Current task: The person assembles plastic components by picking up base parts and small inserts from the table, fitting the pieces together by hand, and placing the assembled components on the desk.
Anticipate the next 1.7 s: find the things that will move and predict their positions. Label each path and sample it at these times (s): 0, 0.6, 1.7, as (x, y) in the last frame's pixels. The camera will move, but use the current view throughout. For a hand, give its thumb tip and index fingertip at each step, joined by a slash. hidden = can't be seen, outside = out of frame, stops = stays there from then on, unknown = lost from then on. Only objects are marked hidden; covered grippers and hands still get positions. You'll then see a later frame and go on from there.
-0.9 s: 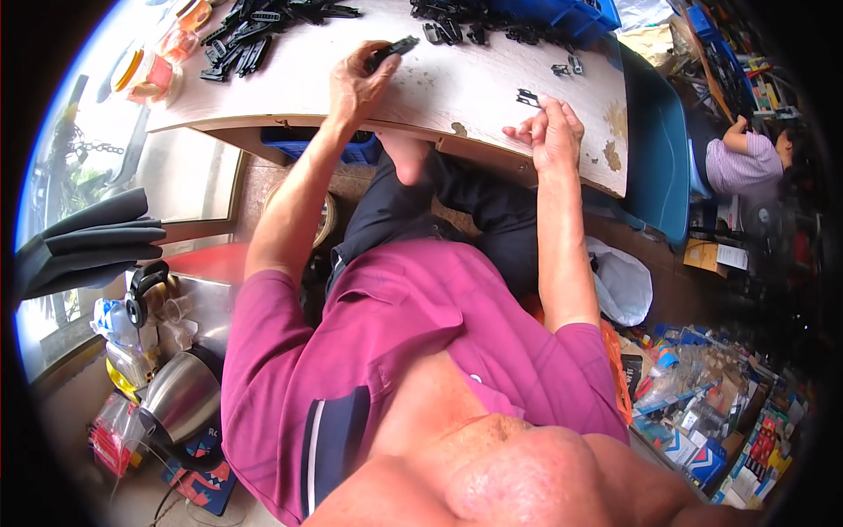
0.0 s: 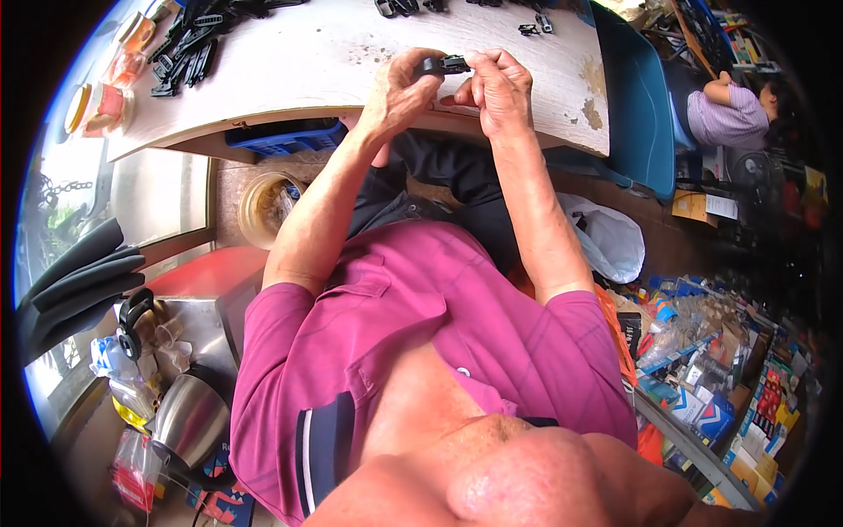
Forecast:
black plastic base part: (437, 66) (436, 65) (345, 43)
small black plastic insert: (457, 63) (456, 64) (366, 33)
left hand: (436, 79)/(442, 62) (433, 79)/(442, 63) (361, 43)/(354, 36)
right hand: (471, 57)/(473, 67) (470, 57)/(473, 66) (411, 30)/(418, 32)

